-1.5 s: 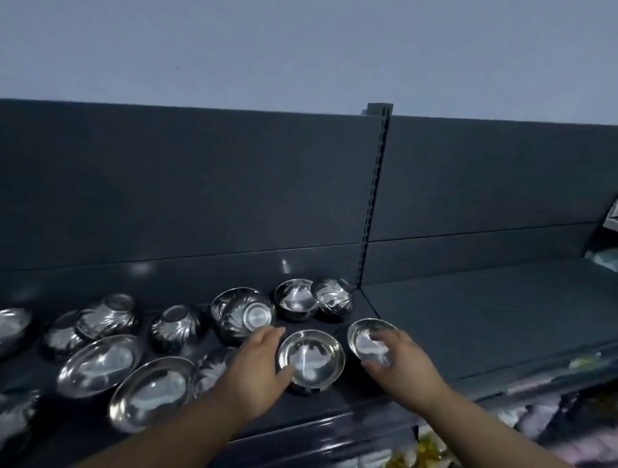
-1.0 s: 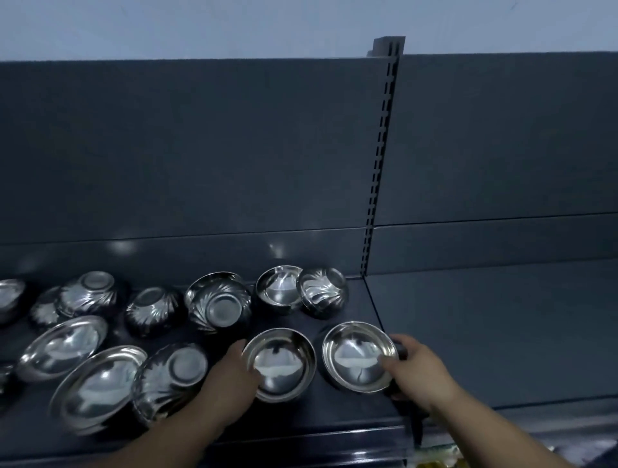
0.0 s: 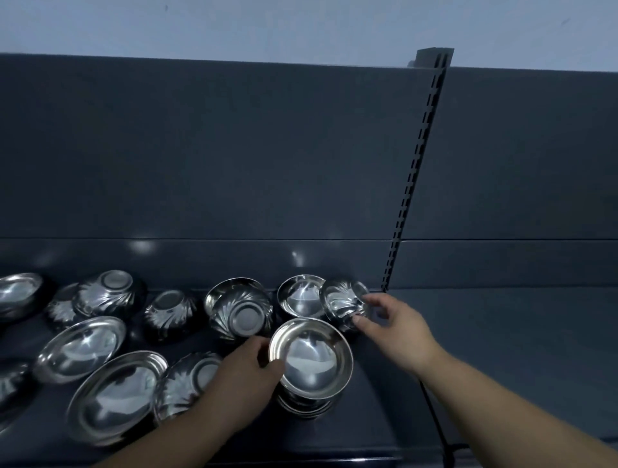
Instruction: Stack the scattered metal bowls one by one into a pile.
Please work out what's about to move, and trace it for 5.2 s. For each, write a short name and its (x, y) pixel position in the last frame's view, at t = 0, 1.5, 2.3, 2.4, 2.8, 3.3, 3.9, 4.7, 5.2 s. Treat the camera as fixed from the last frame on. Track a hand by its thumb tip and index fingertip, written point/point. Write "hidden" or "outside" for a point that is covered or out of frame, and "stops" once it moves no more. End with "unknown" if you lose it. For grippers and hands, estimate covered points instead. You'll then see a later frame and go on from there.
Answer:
steel bowl: (307, 405) (307, 405) (307, 405) (307, 405) (307, 405) (307, 405) (307, 405) (358, 336) (355, 333)
steel bowl: (310, 359) (320, 361) (326, 385) (326, 385) (334, 375) (342, 363) (346, 353) (355, 329) (355, 325)
steel bowl: (345, 301) (355, 318) (327, 347) (327, 348) (321, 353) (342, 332) (345, 344) (356, 321) (356, 317)
steel bowl: (300, 296) (300, 296) (300, 296) (300, 296) (306, 296) (365, 262) (348, 313) (359, 289) (357, 290)
left hand: (285, 354)/(282, 344) (292, 350)/(301, 331) (299, 346)/(296, 318) (297, 346)/(295, 319) (296, 348)/(291, 325) (315, 338)/(314, 323) (320, 308)/(321, 304) (339, 307)/(334, 290) (291, 339)/(281, 303)
right hand: (352, 319)/(359, 300) (388, 313)/(368, 316) (350, 297)/(349, 318) (344, 294)/(344, 304) (329, 301)/(327, 282) (385, 268)/(383, 260) (379, 297)/(380, 297) (368, 318)/(386, 278) (316, 388)/(330, 374)

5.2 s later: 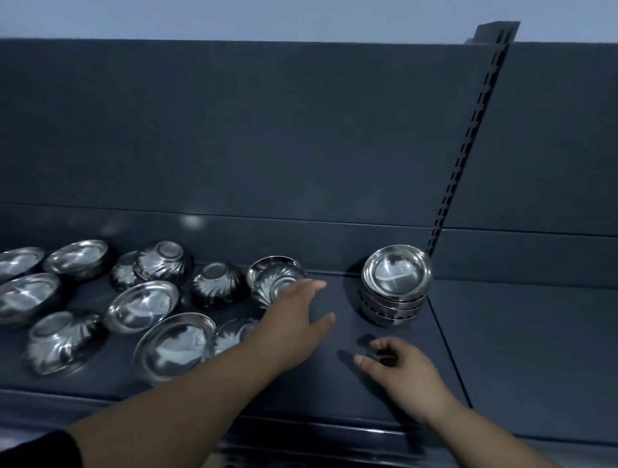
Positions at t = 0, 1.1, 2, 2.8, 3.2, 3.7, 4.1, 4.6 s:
steel bowl: (174, 347) (169, 350) (264, 358) (300, 369) (311, 377) stops
steel bowl: (233, 338) (221, 351) (343, 324) (334, 342) (315, 340) (313, 337) (313, 337) (309, 354)
steel bowl: (278, 284) (278, 284) (278, 284) (278, 284) (278, 284) (283, 290) (289, 286) (312, 285)
left hand: (332, 311)/(323, 278) (152, 349)/(152, 325) (235, 366)/(241, 345) (276, 343)/(287, 340) (276, 338)/(286, 331) (274, 292)/(277, 302) (274, 291)/(278, 284) (297, 313)/(304, 306)
right hand: (354, 360)/(367, 350) (196, 385)/(239, 310) (369, 306)/(354, 302) (367, 316)/(362, 346) (350, 323)/(338, 329) (336, 319)/(332, 332) (339, 320)/(331, 331) (331, 266)/(328, 273)

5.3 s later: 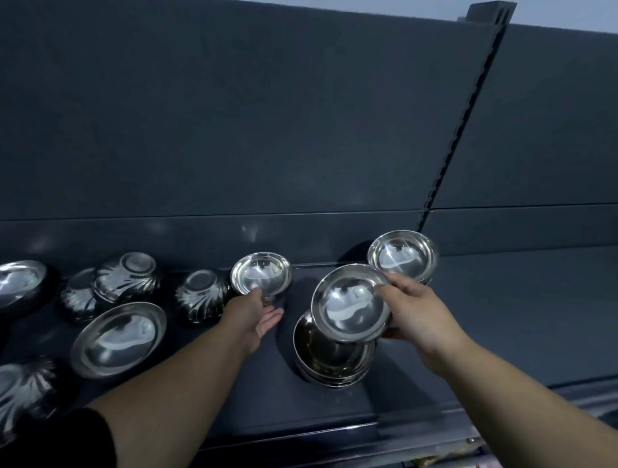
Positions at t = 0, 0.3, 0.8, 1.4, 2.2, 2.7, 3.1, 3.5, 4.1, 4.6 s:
steel bowl: (333, 380) (333, 380) (333, 380) (333, 380) (335, 372) (317, 322) stops
steel bowl: (333, 356) (333, 356) (333, 356) (333, 356) (337, 365) (319, 314) stops
steel bowl: (351, 303) (357, 308) (391, 270) (342, 319) (339, 318) (320, 275) stops
steel bowl: (262, 276) (266, 271) (314, 309) (326, 362) (340, 357) (320, 305) stops
steel bowl: (119, 340) (119, 340) (119, 340) (119, 340) (119, 340) (119, 340) (119, 340) (121, 340) (140, 340) (97, 373)
steel bowl: (25, 397) (25, 397) (25, 397) (25, 397) (25, 397) (25, 397) (25, 397) (25, 397) (40, 394) (31, 337)
left hand: (262, 287)/(268, 297) (265, 289)/(272, 290) (284, 320)/(294, 329) (297, 337)/(303, 329) (302, 320)/(304, 304) (289, 284)/(285, 272) (285, 348)/(260, 317) (105, 366)/(106, 322) (49, 424)/(37, 342) (33, 342)/(10, 306)
right hand: (373, 286)/(361, 282) (382, 289)/(367, 285) (422, 262)/(404, 269) (368, 288)/(358, 297) (360, 372)/(364, 308) (331, 316)/(338, 263) (326, 362)/(334, 343) (186, 360)/(205, 342) (148, 351)/(178, 326) (109, 339)/(120, 290)

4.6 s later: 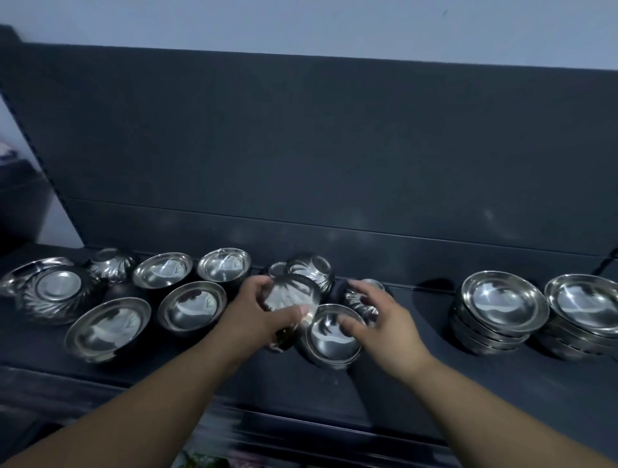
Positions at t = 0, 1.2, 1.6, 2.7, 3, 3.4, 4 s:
steel bowl: (289, 307) (327, 319) (330, 323) (332, 332) stops
steel bowl: (363, 297) (364, 297) (367, 300) (349, 289) (303, 271) (250, 268) (246, 270)
left hand: (308, 310)/(278, 281) (297, 304)/(298, 319) (300, 307)/(303, 312) (321, 279)/(324, 280) (274, 273)/(277, 278) (236, 280)/(225, 273) (230, 282)/(222, 274)
right hand: (339, 321)/(345, 284) (359, 322)/(370, 278) (363, 329)/(372, 276) (372, 259)/(342, 290) (342, 250)/(339, 269) (296, 284)/(309, 253) (297, 289)/(303, 249)

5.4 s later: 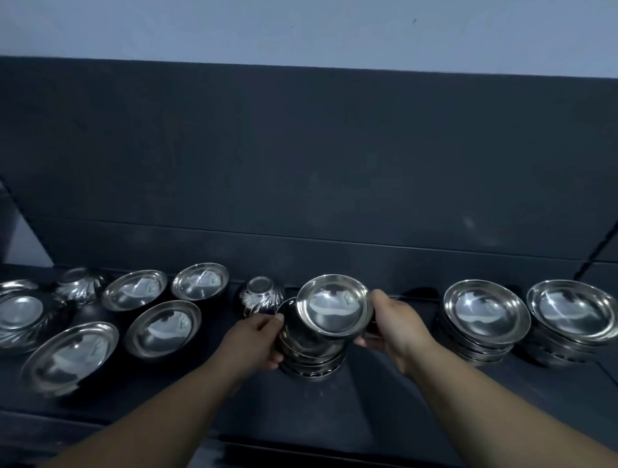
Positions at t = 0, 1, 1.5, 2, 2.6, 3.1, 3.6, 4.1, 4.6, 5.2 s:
steel bowl: (313, 372) (348, 367) (371, 343) stops
steel bowl: (313, 363) (351, 359) (373, 334) stops
steel bowl: (302, 340) (354, 349) (378, 324) stops
steel bowl: (334, 306) (359, 315) (382, 293) stops
steel bowl: (71, 357) (71, 357) (71, 357) (71, 357) (91, 353) (108, 351) (180, 354) (200, 358) (205, 355) (197, 353)
steel bowl: (163, 330) (163, 330) (163, 330) (163, 330) (163, 330) (187, 330) (197, 317) (206, 324) stops
steel bowl: (261, 295) (261, 295) (261, 295) (261, 295) (261, 295) (261, 295) (261, 295) (261, 295) (256, 292) (235, 258)
left hand: (282, 315)/(286, 326) (331, 321)/(326, 308) (355, 301)/(350, 295) (289, 349)/(276, 317) (80, 342)/(76, 312) (69, 358)/(82, 344) (160, 304)/(175, 310) (175, 324)/(184, 314) (178, 324)/(185, 313) (183, 281)/(180, 258)
right hand: (367, 300)/(349, 307) (370, 361)/(386, 318) (385, 336)/(408, 305) (328, 373)/(339, 359) (176, 338)/(206, 318) (203, 340)/(211, 333) (225, 319)/(220, 314) (236, 291)/(243, 303) (245, 319)/(264, 272) (223, 264)/(250, 239)

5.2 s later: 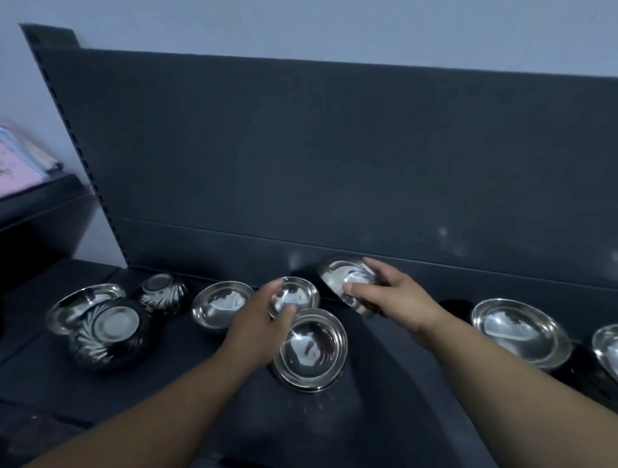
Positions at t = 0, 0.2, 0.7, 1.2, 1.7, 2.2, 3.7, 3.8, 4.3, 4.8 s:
steel bowl: (310, 386) (310, 386) (310, 386) (310, 386) (310, 386) (310, 386) (361, 386) (373, 381) (394, 373) (394, 373)
steel bowl: (311, 347) (311, 347) (311, 347) (311, 347) (311, 347) (311, 347) (361, 377) (373, 372) (394, 364) (394, 364)
steel bowl: (350, 283) (309, 292) (257, 291) (251, 295) (267, 294) (263, 288) (364, 332) (378, 328) (389, 322) (389, 322)
steel bowl: (296, 294) (296, 294) (296, 294) (302, 296) (327, 275) (314, 321) (363, 367) (375, 363) (393, 354) (393, 354)
left hand: (294, 304)/(284, 277) (298, 299)/(304, 249) (231, 302)/(242, 288) (235, 312)/(239, 297) (246, 308)/(257, 308) (239, 295)/(252, 294) (342, 327)/(343, 322) (350, 325)/(354, 320) (350, 326)/(344, 326) (232, 366)/(220, 329)
right hand: (344, 290)/(359, 260) (307, 298)/(310, 268) (300, 264)/(304, 274) (315, 308)/(318, 297) (347, 281)/(350, 272) (348, 315)/(342, 302) (373, 390)/(399, 329) (389, 384)/(410, 332) (398, 404)/(408, 381) (288, 397)/(297, 360)

